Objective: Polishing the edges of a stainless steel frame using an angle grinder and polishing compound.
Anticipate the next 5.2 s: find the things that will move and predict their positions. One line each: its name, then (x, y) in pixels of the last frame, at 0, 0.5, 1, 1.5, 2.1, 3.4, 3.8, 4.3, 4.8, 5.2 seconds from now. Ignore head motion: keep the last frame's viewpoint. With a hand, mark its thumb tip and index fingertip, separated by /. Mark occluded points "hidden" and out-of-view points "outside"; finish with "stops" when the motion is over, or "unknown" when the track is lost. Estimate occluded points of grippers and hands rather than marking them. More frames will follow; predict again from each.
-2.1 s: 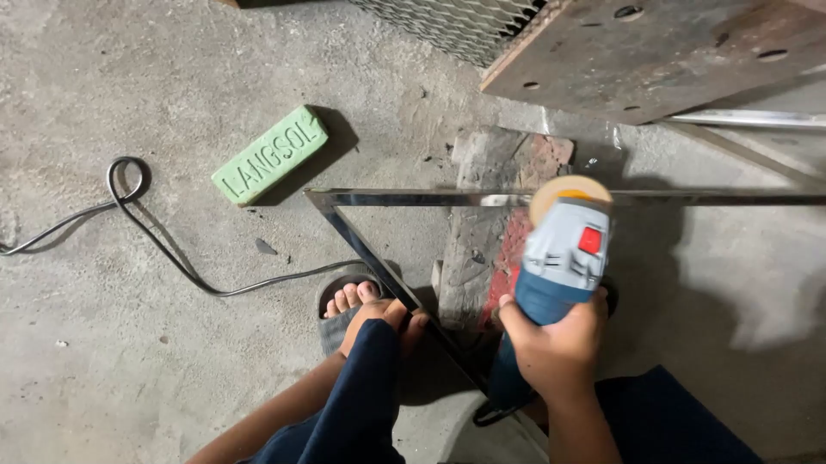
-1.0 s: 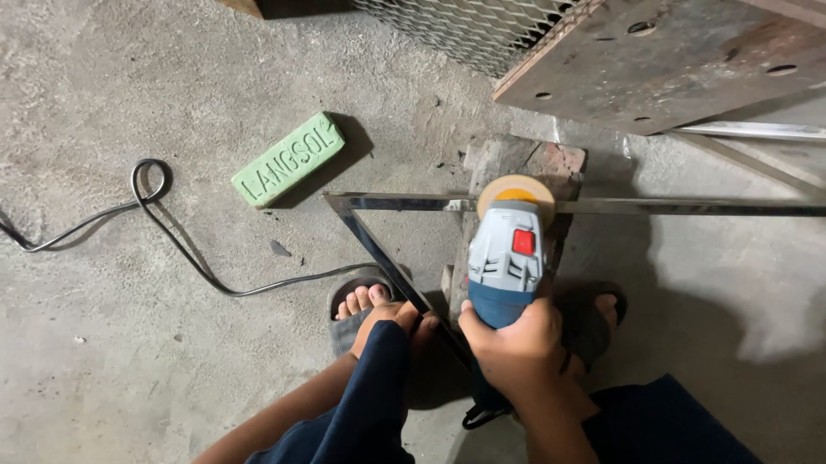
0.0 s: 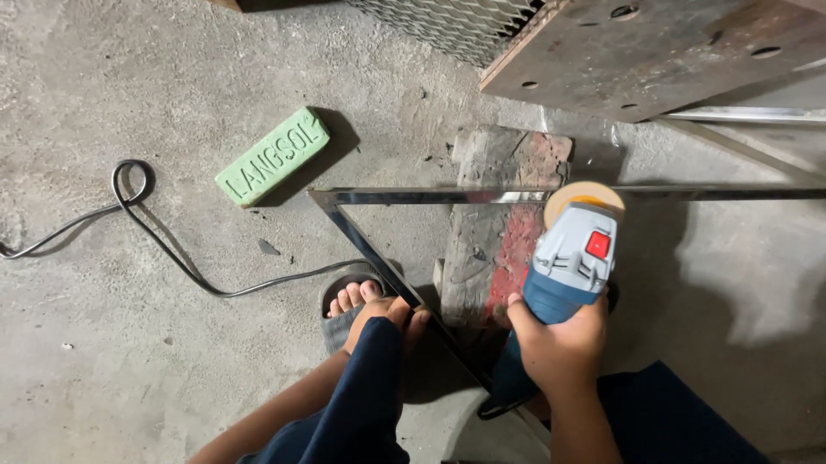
blue and silver angle grinder: (565, 280) (581, 274) (530, 265) (611, 278) (591, 270) (587, 275) (573, 276) (554, 278) (536, 277) (529, 275)
stainless steel frame: (630, 193) (647, 199) (610, 194) (677, 196) (657, 195) (649, 195) (627, 195) (615, 196) stops
right hand: (520, 300)/(563, 271) (525, 284)/(551, 274) (485, 293)/(531, 282) (569, 297)/(582, 276) (551, 292)/(568, 274) (542, 295)/(557, 274) (533, 300)/(549, 285) (514, 303)/(539, 280) (496, 301)/(518, 271) (488, 302)/(516, 273)

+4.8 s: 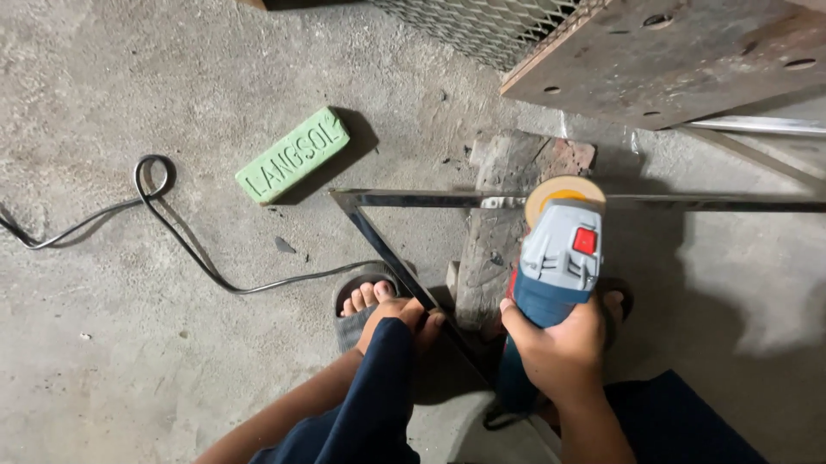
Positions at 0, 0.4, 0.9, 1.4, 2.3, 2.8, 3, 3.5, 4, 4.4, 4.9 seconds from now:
blue and silver angle grinder: (554, 282) (546, 281) (519, 282) (522, 275) (569, 268) (595, 270) (578, 273) (550, 274) (605, 282) (598, 269) (576, 267)
stainless steel frame: (630, 202) (629, 202) (624, 203) (621, 195) (633, 195) (647, 198) (635, 197) (629, 194) (656, 200) (648, 198) (638, 196)
left hand: (434, 318)/(423, 318) (434, 324)/(433, 319) (435, 324)/(438, 317) (432, 314)/(399, 309) (420, 316)/(405, 310) (423, 317)/(404, 315) (423, 319)/(405, 316) (421, 318)/(416, 311) stops
right hand: (512, 306)/(535, 275) (504, 306)/(533, 278) (482, 309)/(508, 290) (486, 300)/(509, 295) (534, 289)/(560, 279) (548, 284)/(566, 273) (538, 294)/(566, 273) (515, 303)/(542, 274) (558, 300)/(571, 282) (556, 286)/(571, 270) (540, 290)/(568, 273)

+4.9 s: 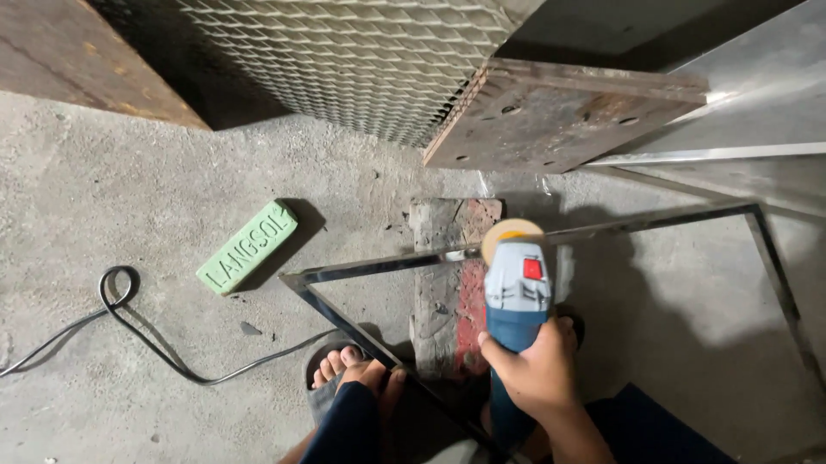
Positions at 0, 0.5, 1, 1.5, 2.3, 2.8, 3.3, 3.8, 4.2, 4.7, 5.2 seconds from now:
blue and silver angle grinder: (515, 313) (527, 313) (541, 309) (538, 307) (537, 292) (488, 302) (464, 308) (454, 306) (430, 316) stops
stainless steel frame: (565, 236) (568, 238) (574, 229) (569, 232) (576, 231) (558, 232) (548, 232) (547, 232) (545, 236) (537, 239) (534, 240)
left hand: (401, 379)/(387, 380) (404, 380)/(386, 381) (426, 390)/(431, 379) (425, 363)/(399, 302) (428, 367)/(419, 327) (426, 368)/(424, 338) (426, 367)/(424, 334) (424, 369)/(424, 327) (426, 373)/(426, 321) (432, 368)/(416, 312) (432, 369)/(410, 308)
right hand: (488, 340)/(510, 319) (492, 335)/(503, 331) (512, 340)/(515, 325) (509, 340)/(517, 317) (505, 326)/(508, 317) (457, 343)/(458, 316) (436, 353)/(443, 336) (431, 355)/(437, 338) (406, 363)/(422, 335) (409, 363)/(430, 328) (407, 364)/(425, 346)

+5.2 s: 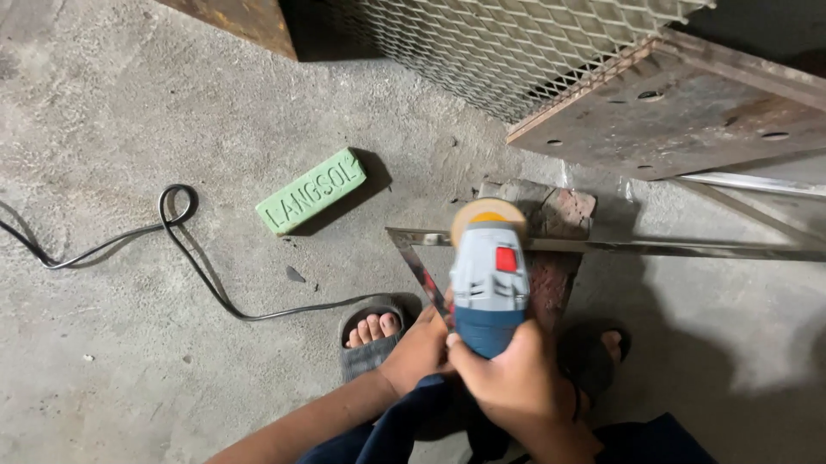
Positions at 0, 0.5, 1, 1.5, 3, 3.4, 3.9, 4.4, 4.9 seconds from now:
blue and silver angle grinder: (488, 302) (477, 300) (616, 341) (579, 340) (501, 353) (495, 357) (493, 363) (495, 364) (494, 352)
green polishing compound bar: (310, 191) (310, 191) (310, 191) (315, 185) (370, 312) stops
left hand: (475, 351)/(463, 284) (476, 349)/(459, 277) (398, 303)/(389, 284) (331, 206)/(294, 165) (380, 357)/(347, 316) stops
right hand: (458, 342)/(478, 328) (450, 343)/(482, 346) (563, 363)/(576, 337) (529, 371)/(541, 351) (480, 430)/(483, 369) (475, 435)/(472, 373) (475, 438)/(483, 368) (480, 447)/(480, 377) (477, 426)/(459, 374)

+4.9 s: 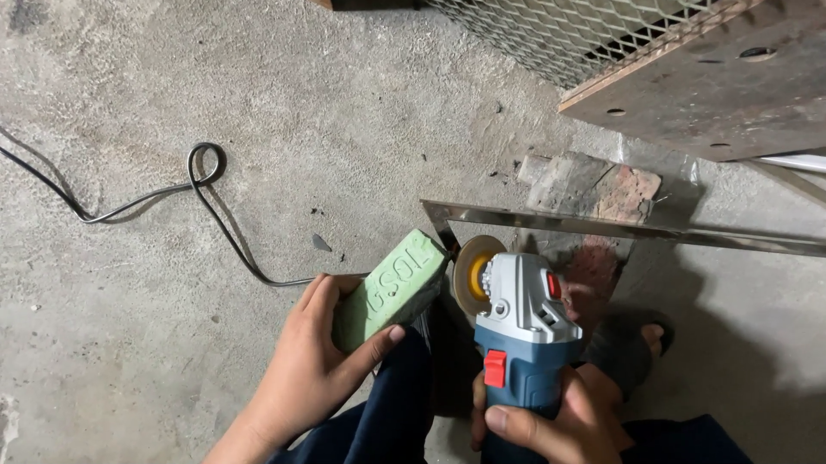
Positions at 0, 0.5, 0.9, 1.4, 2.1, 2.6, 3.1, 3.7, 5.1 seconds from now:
blue and silver angle grinder: (524, 343) (522, 340) (518, 342) (518, 338) (527, 343) (524, 348) (526, 347) (522, 350) (524, 284)
green polishing compound bar: (390, 291) (393, 294) (390, 293) (389, 289) (391, 288) (393, 286) (397, 288) (394, 287) (311, 213)
left hand: (397, 334)/(362, 293) (399, 337)/(364, 296) (399, 335)/(363, 295) (399, 335)/(363, 293) (398, 334)/(363, 292) (401, 333)/(363, 292) (401, 336)/(365, 290) (401, 335)/(365, 291) (474, 333)/(484, 308)
right hand: (502, 420)/(484, 363) (501, 417)/(483, 357) (497, 417)/(485, 349) (499, 419)/(482, 363) (506, 434)/(492, 360) (505, 437)/(487, 368) (506, 441)/(490, 368) (504, 438)/(489, 366) (480, 330)/(492, 297)

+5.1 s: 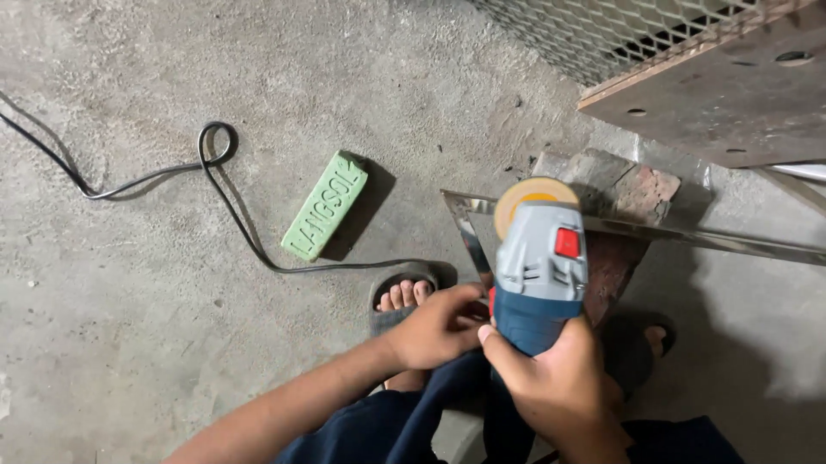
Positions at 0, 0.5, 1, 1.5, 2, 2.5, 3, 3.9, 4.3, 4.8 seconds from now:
blue and silver angle grinder: (537, 291) (517, 288) (512, 298) (511, 289) (514, 279) (545, 288) (579, 294) (549, 303) (579, 298) (599, 291)
left hand: (480, 336)/(491, 311) (486, 341)/(497, 325) (490, 339)/(503, 321) (488, 338)/(505, 316) (491, 337)/(503, 317) (492, 338)/(505, 318) (503, 334)/(509, 324) (497, 332)/(496, 323) (503, 334)/(506, 326) (507, 338)/(503, 327)
right hand: (491, 336)/(504, 303) (474, 339)/(508, 324) (470, 338)/(493, 308) (471, 332)/(503, 319) (476, 321)/(504, 303) (499, 325)/(518, 307) (527, 326)/(539, 302) (508, 339)/(529, 331) (525, 327)/(541, 303) (545, 318)/(558, 307)

